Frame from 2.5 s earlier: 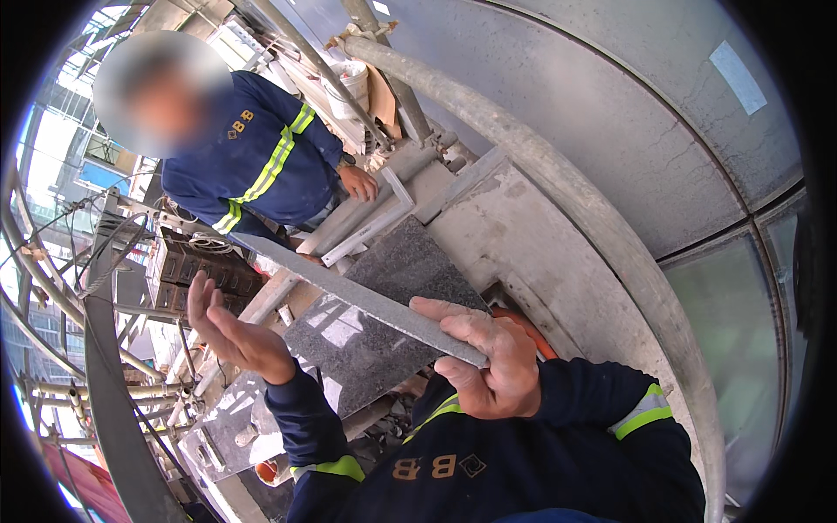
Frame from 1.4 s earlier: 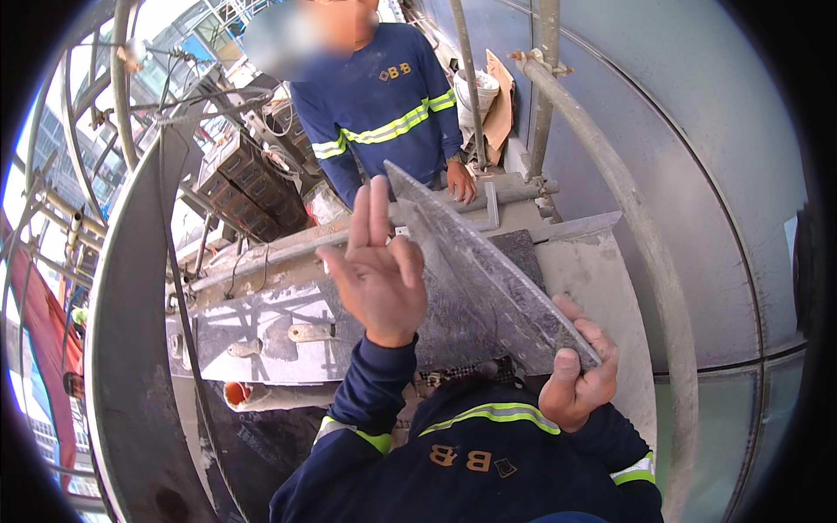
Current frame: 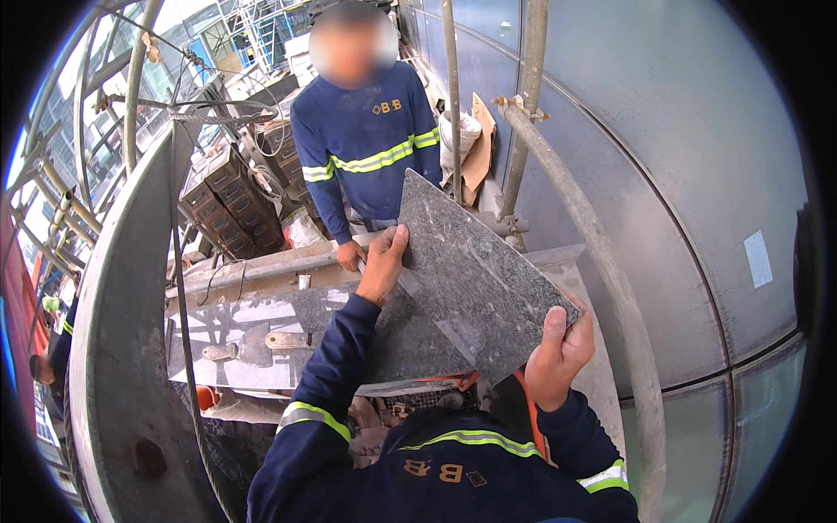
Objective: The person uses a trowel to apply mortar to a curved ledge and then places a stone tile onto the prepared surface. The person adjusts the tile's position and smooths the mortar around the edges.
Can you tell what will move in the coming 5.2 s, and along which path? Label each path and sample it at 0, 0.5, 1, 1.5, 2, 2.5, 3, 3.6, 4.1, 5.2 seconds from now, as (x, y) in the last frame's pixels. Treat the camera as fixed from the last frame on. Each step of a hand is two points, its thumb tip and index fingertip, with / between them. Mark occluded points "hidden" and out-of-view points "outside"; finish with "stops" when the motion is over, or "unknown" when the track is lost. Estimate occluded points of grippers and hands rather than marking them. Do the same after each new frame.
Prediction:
square grey stone tile: (473, 281) (437, 307) (405, 352) (408, 362) (411, 353) (413, 349) (410, 344) (400, 335) (410, 345) (413, 348)
dark-bladed putty knife with wooden handle: (303, 340) (303, 340) (303, 340) (303, 340) (303, 340) (303, 340) (221, 291) (429, 316) (456, 325) (450, 330)
left hand: (401, 229)/(412, 233) (350, 260)/(372, 253) (341, 301)/(336, 277) (308, 364)/(327, 363) (339, 377)/(353, 408) (287, 363)/(291, 363) (213, 310)/(210, 291) (445, 392)/(423, 347) (387, 409)/(377, 416) (302, 219)/(286, 186)
right hand: (552, 314)/(556, 296) (526, 368)/(535, 323) (471, 433)/(480, 387) (438, 456)/(433, 443) (432, 443)/(422, 428) (432, 437)/(423, 427) (426, 435)/(411, 420) (434, 351)/(443, 310) (482, 351)/(472, 331) (472, 347)/(467, 330)

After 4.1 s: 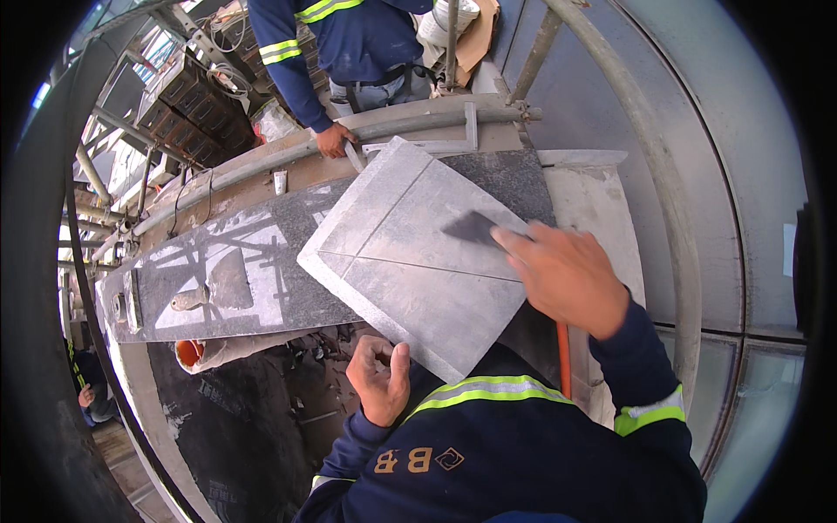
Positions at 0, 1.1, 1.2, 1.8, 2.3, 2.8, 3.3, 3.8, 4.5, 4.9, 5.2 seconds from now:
dark-bladed putty knife with wooden handle: (492, 235) (482, 243) (488, 241) (441, 251) (445, 309) (391, 259) (398, 283) (414, 221) (452, 309) (397, 283) (504, 322)
left hand: (403, 345)/(390, 353) (261, 105)/(233, 66) (265, 94)/(235, 58) (342, 322)/(333, 316) (421, 358)/(421, 354) (426, 358)/(440, 362) (421, 355)/(433, 366) (420, 354)/(430, 363) (419, 355)/(428, 366) (416, 355)/(421, 370) (416, 357)/(422, 373)
right hand: (525, 271)/(510, 244) (513, 266)/(504, 242) (515, 266)/(504, 241) (476, 267)/(456, 246) (487, 324)/(462, 303) (428, 278)/(415, 253) (428, 303)/(413, 275) (438, 238)/(427, 211) (477, 328)/(458, 303) (431, 305)/(417, 278) (533, 341)/(526, 316)

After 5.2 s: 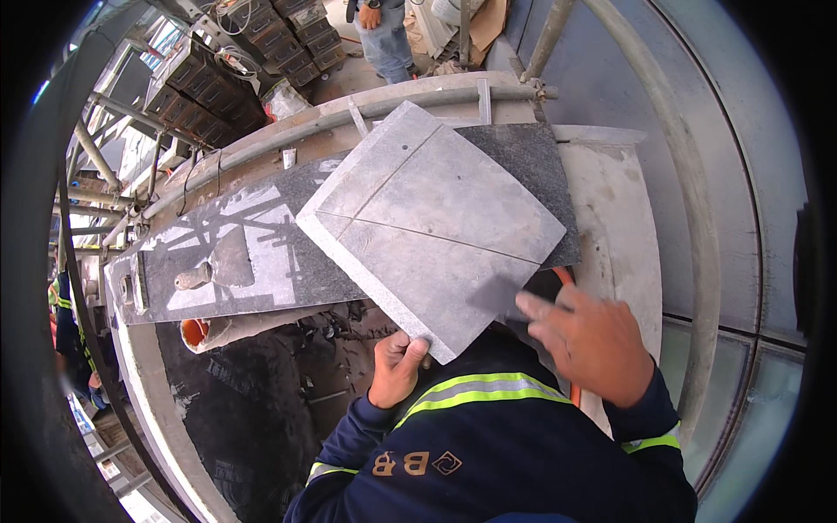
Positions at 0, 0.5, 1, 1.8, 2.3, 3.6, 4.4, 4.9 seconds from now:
dark-bladed putty knife with wooden handle: (514, 303) (549, 282) (547, 243) (551, 279) (490, 262) (456, 238) (773, 191) (792, 333)
left hand: (421, 338)/(427, 354) (417, 341)/(422, 352) (414, 337)/(422, 350) (423, 339)/(428, 351) (421, 337)/(427, 349) (433, 335)/(419, 344) (402, 316)/(393, 306) (387, 277)/(379, 260)
right hand: (544, 325)/(538, 299) (568, 315)/(563, 286) (565, 277)/(559, 244) (571, 309)/(561, 278) (522, 291)/(504, 263) (504, 240)/(473, 217) (746, 226)/(761, 193) (775, 334)/(785, 306)

